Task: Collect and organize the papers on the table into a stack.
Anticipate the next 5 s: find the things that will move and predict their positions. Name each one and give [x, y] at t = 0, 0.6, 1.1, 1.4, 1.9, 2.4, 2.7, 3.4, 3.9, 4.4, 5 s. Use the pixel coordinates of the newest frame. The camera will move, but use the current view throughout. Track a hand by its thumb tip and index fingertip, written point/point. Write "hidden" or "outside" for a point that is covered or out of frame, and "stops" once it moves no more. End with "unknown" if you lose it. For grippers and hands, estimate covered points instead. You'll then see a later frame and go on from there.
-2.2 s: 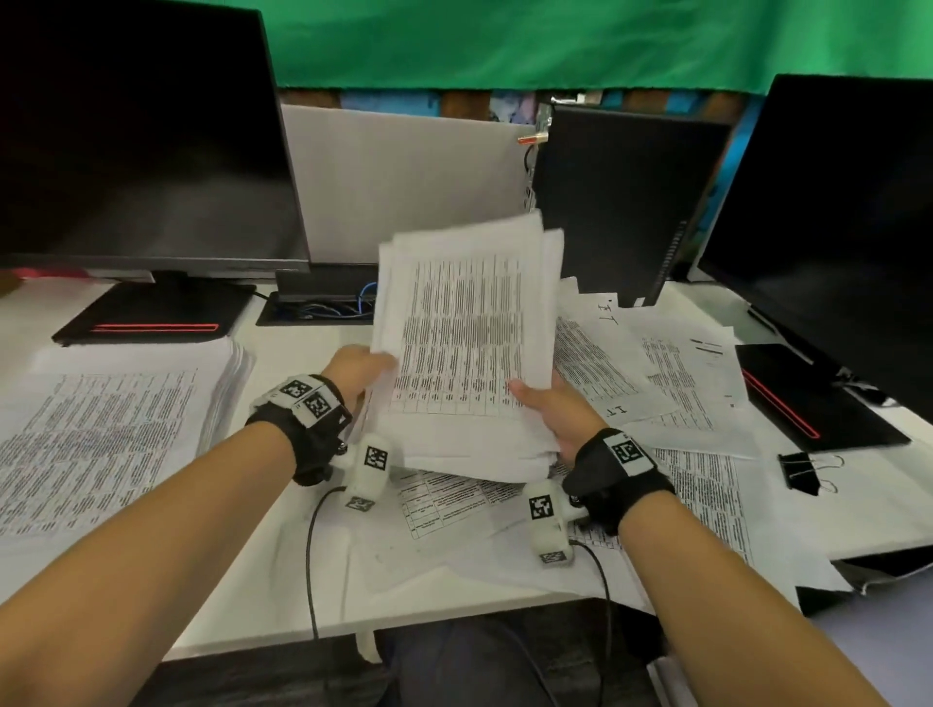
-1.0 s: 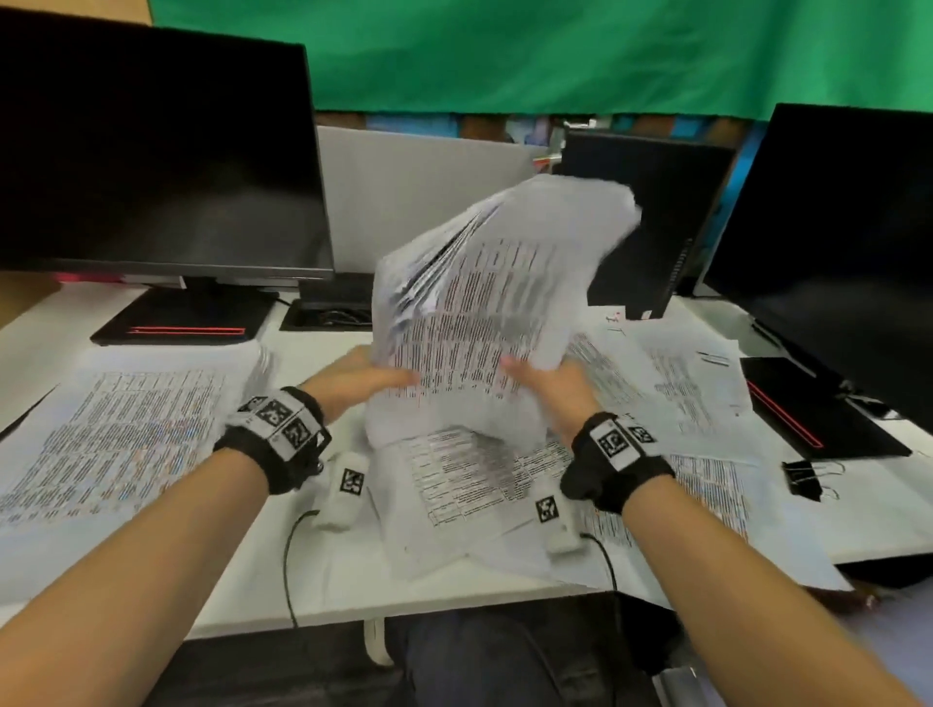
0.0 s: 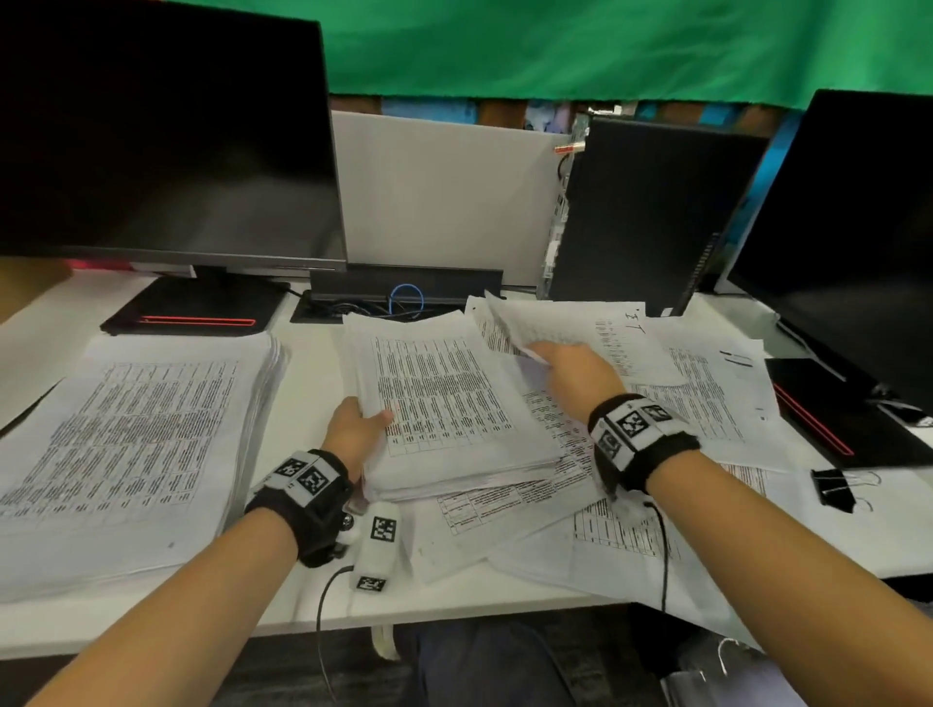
stack of printed papers: [442, 401] [443, 400] [434, 391] [457, 365] [444, 324] [478, 408] [471, 413] [485, 298] [491, 276] [484, 255] [488, 308]
left hand: [388, 409]/[378, 410] [388, 413]/[385, 411] [388, 401]/[385, 395] [386, 368]/[398, 369] [378, 345]/[392, 339] [411, 393]/[421, 395] [402, 404]/[410, 409] [411, 304]/[365, 261] [421, 216]/[422, 186] [440, 194]/[424, 171] [418, 223]/[432, 217]
right hand: [536, 359]/[521, 346] [499, 366]/[515, 368] [537, 402]/[546, 404] [596, 403]/[616, 397] [558, 345]/[558, 337] [586, 424]/[612, 464] [561, 427]/[558, 435] [546, 353]/[539, 327] [550, 260]/[549, 242] [538, 185]/[542, 167] [573, 199]/[649, 126]

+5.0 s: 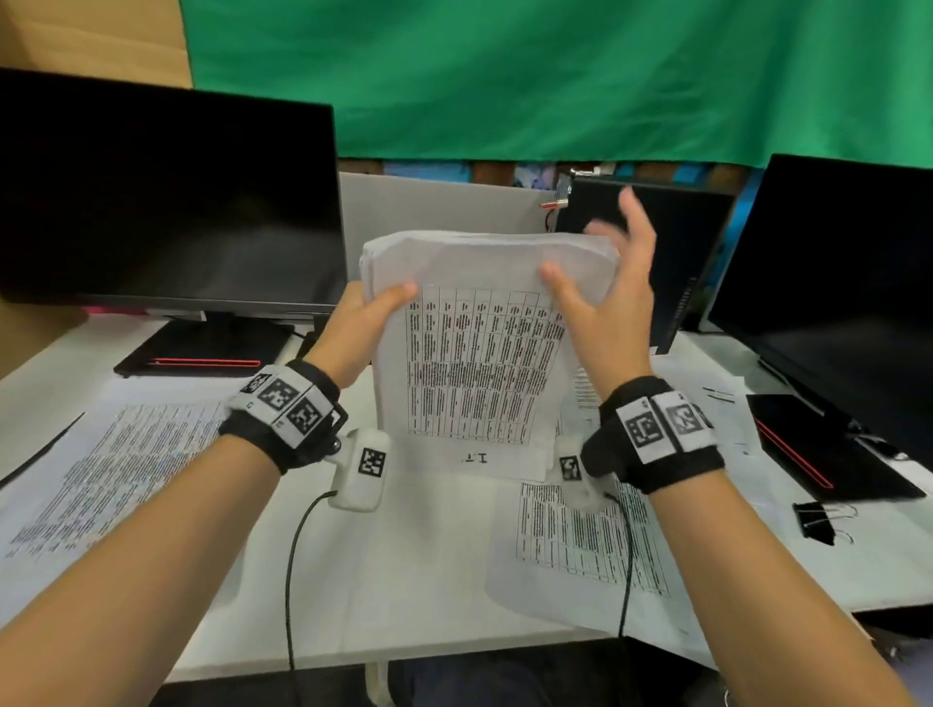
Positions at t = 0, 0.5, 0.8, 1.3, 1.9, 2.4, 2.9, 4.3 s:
stack of printed papers: [478, 354] [479, 345] [478, 351] [465, 346] [439, 435] [434, 436] [430, 430] [426, 470]
left hand: [416, 281]/[428, 275] [415, 268]/[424, 263] [406, 261]/[431, 264] [425, 320]/[421, 307] [384, 421]/[383, 450] [372, 449]/[356, 451] [354, 459]/[359, 471] [357, 467]/[374, 471]
right hand: [551, 261]/[614, 200] [578, 246]/[570, 217] [566, 257]/[562, 260] [501, 349]/[508, 338] [474, 450]/[482, 460] [517, 457]/[519, 462] [517, 460]/[512, 456] [501, 460]/[505, 460]

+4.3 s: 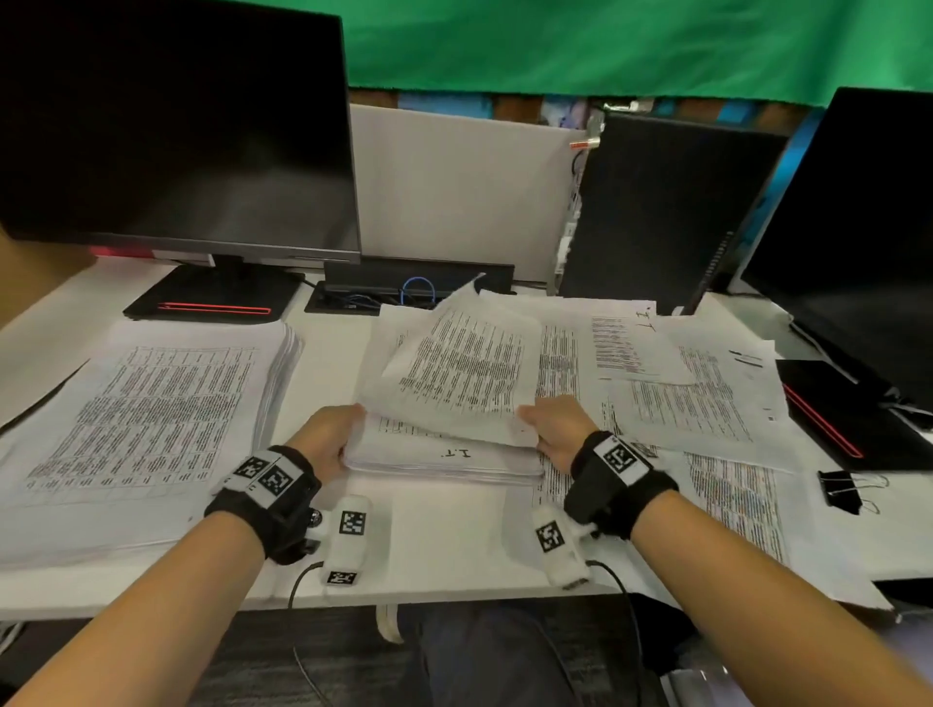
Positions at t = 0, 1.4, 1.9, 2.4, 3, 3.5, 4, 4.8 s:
stack of printed papers: [437, 423] [443, 389] [444, 396] [440, 389] [441, 390] [484, 356] [529, 394] [530, 419]
printed sheet marked I.T: [605, 340] [605, 340] [605, 340] [605, 340] [641, 329] [683, 389] [671, 386] [568, 364]
left hand: [368, 417]/[385, 422] [385, 415]/[377, 412] [358, 379]/[382, 409] [393, 416]/[388, 413] [390, 417]/[385, 410] [423, 397]/[419, 386] [480, 416]/[479, 416] [459, 397]/[483, 417]
right hand: [514, 416]/[519, 415] [617, 285]/[612, 291] [492, 413]/[513, 409] [537, 365]/[542, 372] [643, 312]/[641, 313] [736, 392]/[765, 377] [699, 411]/[732, 410] [618, 394]/[615, 395]

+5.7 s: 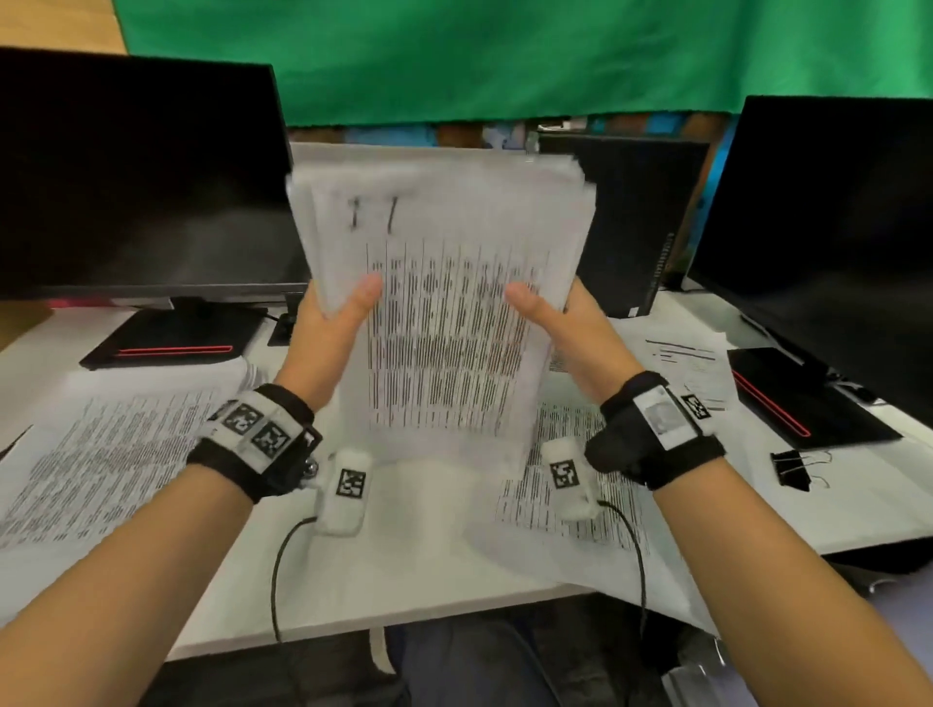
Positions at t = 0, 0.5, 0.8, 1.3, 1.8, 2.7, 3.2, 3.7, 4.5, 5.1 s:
stack of printed papers: [445, 313] [427, 332] [412, 338] [369, 438] [402, 415] stops
bunch of loose printed sheets: [561, 488] [561, 488] [561, 488] [561, 488] [590, 471] [561, 294] [556, 416] [548, 435] [518, 379] [515, 355]
form sheet with black bars: [682, 364] [682, 364] [682, 364] [682, 364] [682, 364] [670, 381] [675, 291] [548, 397] [484, 349] [474, 339]
printed table sheet: hidden hidden [719, 479] [719, 479] [719, 479] [719, 479] [719, 479] [719, 479] [719, 479] [687, 419]
left hand: [383, 275]/[372, 252] [397, 313]/[394, 285] [376, 371]/[366, 364] [406, 421]/[370, 375] [526, 456]/[503, 432] [464, 254]/[458, 271] [509, 418]/[461, 378] [484, 425]/[503, 415] [473, 424]/[452, 395] [482, 410]/[487, 406]
right hand: [505, 289]/[508, 256] [465, 315]/[481, 298] [440, 371]/[448, 360] [611, 418]/[667, 423] [698, 454]/[755, 462] [684, 424]/[694, 429] [700, 282]/[694, 248] [617, 441]/[598, 430] [607, 356]/[602, 360] [673, 382]/[676, 385]

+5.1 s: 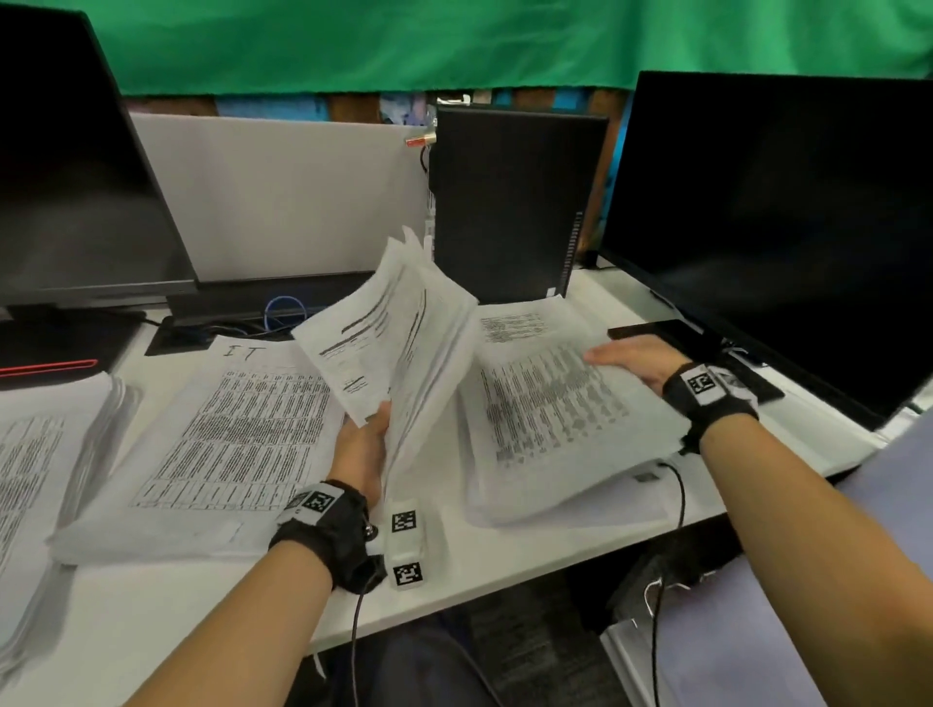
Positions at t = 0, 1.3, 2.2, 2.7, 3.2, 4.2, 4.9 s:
bunch of loose printed sheets: [408, 350] [403, 295] [490, 418] [491, 283] [485, 247] [465, 303] [447, 304]
form sheet with black bars: [364, 335] [334, 269] hidden hidden hidden hidden hidden
left hand: [391, 408]/[400, 402] [369, 329]/[367, 306] [419, 375]/[443, 410] [407, 281]/[400, 261] [426, 188]/[433, 174] [355, 221]/[346, 216] [366, 347]/[381, 354]
right hand: [583, 362]/[587, 364] [529, 348]/[519, 346] [548, 403]/[532, 396] [542, 293]/[539, 267] [522, 167]/[535, 139] [523, 266]/[531, 255] [471, 371]/[476, 351]

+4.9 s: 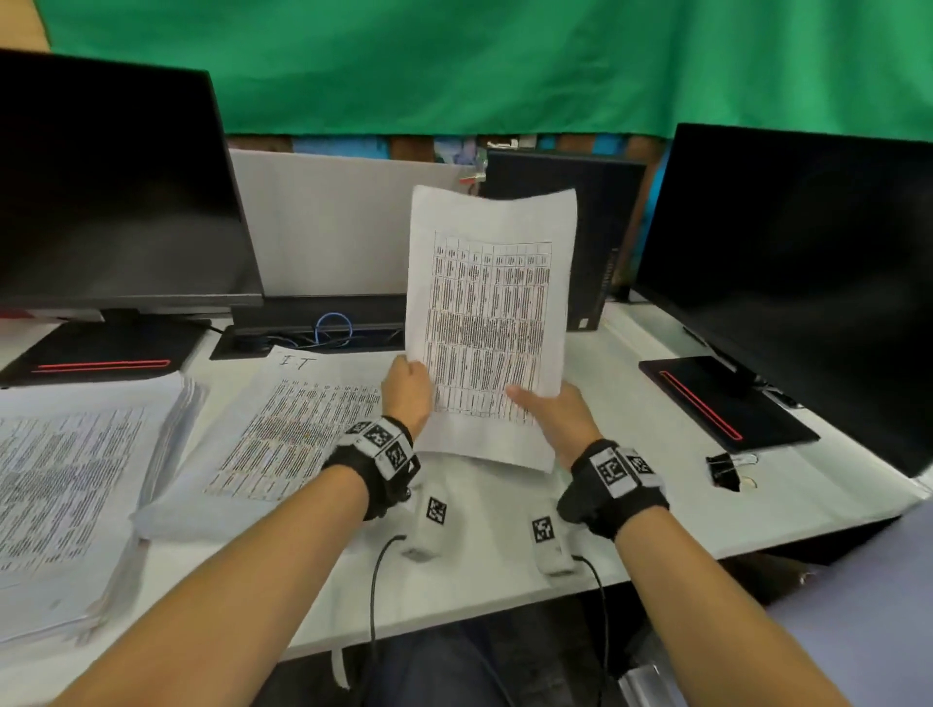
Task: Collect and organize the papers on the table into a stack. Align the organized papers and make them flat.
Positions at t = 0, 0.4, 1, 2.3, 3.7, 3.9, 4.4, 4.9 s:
stack of printed papers: [277, 437] [277, 437] [236, 413] [343, 422] [154, 281] [113, 373] [152, 379] [268, 349]
bunch of loose printed sheets: [488, 328] [333, 390] hidden hidden hidden hidden hidden hidden
left hand: [414, 363]/[426, 370] [239, 381]/[238, 388] [242, 411]/[247, 393] outside [216, 296]/[198, 256] [223, 297]/[205, 263] [260, 307]/[265, 295] [238, 387]/[241, 360]
right hand: [509, 392]/[514, 373] [371, 414]/[368, 400] [373, 432]/[373, 409] [428, 412]/[433, 406] [381, 300]/[399, 268] [371, 307]/[401, 263] [360, 293]/[381, 278] [461, 335]/[463, 309]

